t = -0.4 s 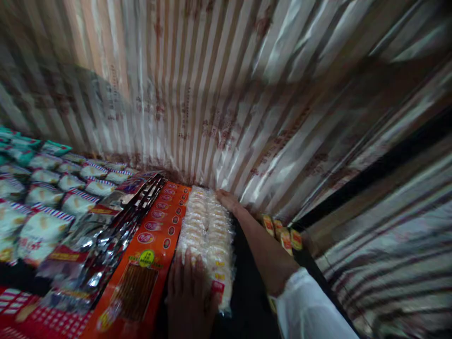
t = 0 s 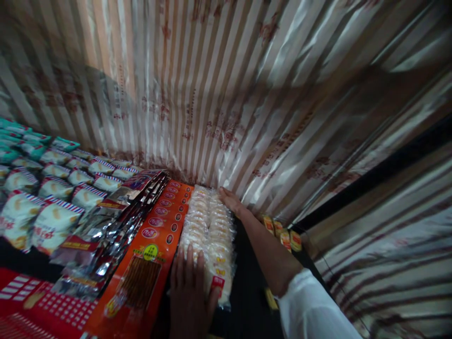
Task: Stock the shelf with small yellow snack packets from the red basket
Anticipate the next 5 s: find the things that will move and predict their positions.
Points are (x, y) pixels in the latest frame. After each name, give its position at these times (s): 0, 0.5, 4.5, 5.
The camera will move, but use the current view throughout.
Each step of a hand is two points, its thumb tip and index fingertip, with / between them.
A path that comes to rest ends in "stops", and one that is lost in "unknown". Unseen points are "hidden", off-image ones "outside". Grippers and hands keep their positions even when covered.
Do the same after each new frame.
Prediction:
left hand: (210, 280)/(202, 254) (203, 283)/(193, 256) unknown

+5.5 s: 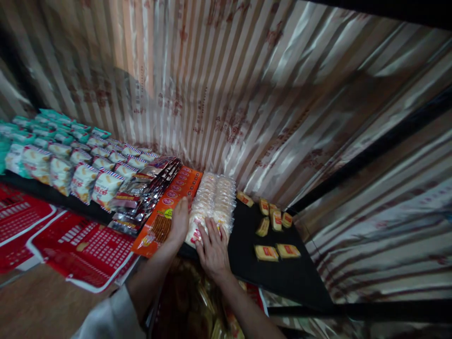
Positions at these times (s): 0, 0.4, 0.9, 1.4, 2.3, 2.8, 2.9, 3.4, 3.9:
right hand: (198, 241)/(198, 224) (200, 242)/(198, 225) (208, 240)/(206, 226) (206, 239)/(206, 225) (192, 214)/(189, 205) (193, 215)/(191, 204) (202, 214)/(202, 200) (242, 220)/(240, 213) (241, 219)/(243, 211)

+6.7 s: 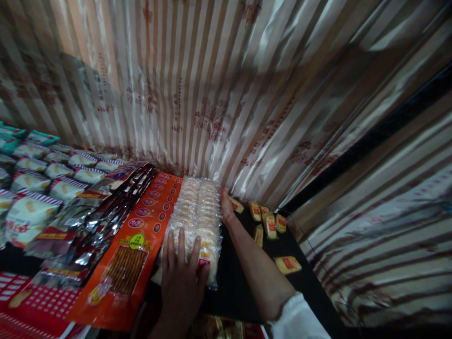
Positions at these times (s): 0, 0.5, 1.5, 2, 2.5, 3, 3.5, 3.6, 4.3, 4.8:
left hand: (206, 262)/(199, 237) (206, 262)/(199, 237) (179, 279)/(173, 251) (181, 276)/(174, 250) (187, 277)/(184, 251) (201, 276)/(197, 250) (203, 277)/(198, 251) (203, 278)/(198, 252) (204, 280)/(202, 254) (205, 280)/(202, 253)
right hand: (225, 186)/(213, 186) (231, 190)/(220, 188) (211, 251)/(222, 232) (210, 253)/(220, 233) (210, 253)/(219, 233) (210, 252)/(220, 232) (211, 251)/(220, 233) (215, 250)/(221, 232) (217, 217)/(219, 207) (216, 216)/(220, 207)

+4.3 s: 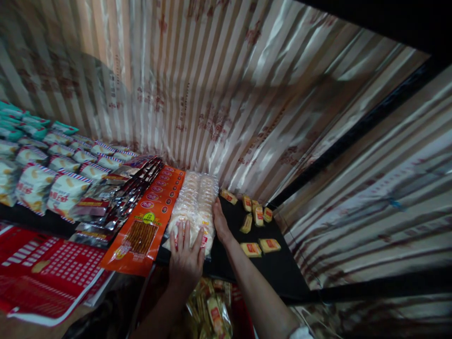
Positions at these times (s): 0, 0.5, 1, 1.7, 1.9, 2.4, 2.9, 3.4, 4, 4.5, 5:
right hand: (216, 203)/(217, 197) (215, 202)/(218, 197) (185, 203)/(187, 192) (192, 195)/(196, 185) (192, 193)/(196, 185) (195, 192)/(198, 184) (230, 259)/(227, 240) outside/(211, 310) outside/(208, 329) outside/(207, 337) outside

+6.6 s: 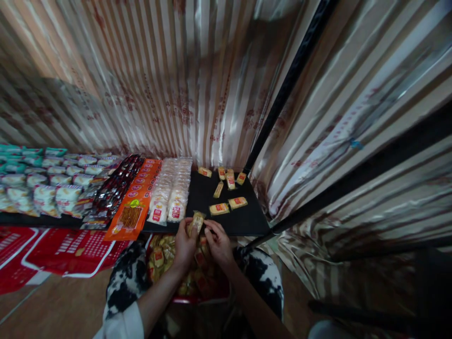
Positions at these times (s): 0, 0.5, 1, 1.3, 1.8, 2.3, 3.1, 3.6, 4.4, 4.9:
small yellow snack packet: (196, 224) (204, 209) (209, 203) (208, 204) (204, 190) (201, 171) (208, 164) (199, 163) stops
left hand: (196, 224)/(194, 221) (202, 225)/(204, 214) (204, 213)/(197, 206) (203, 206)/(197, 202) (200, 189)/(197, 180) (202, 177)/(198, 172) unknown
right hand: (206, 228)/(203, 222) (205, 213)/(203, 210) (212, 205)/(213, 204) (210, 208)/(213, 204) (207, 192)/(209, 185) (204, 173)/(204, 172) (211, 166)/(211, 166) (198, 166)/(200, 168) (201, 169)/(199, 168) (208, 168)/(207, 168)

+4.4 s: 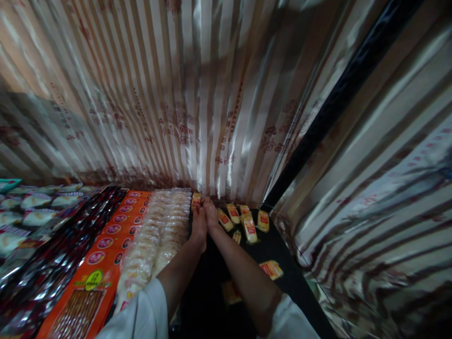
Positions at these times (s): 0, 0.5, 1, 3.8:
small yellow snack packet: (225, 219) (222, 221) (220, 222) (194, 214)
right hand: (201, 206)/(199, 204) (212, 207)/(210, 205) (216, 217)/(219, 213) (219, 216)/(217, 207)

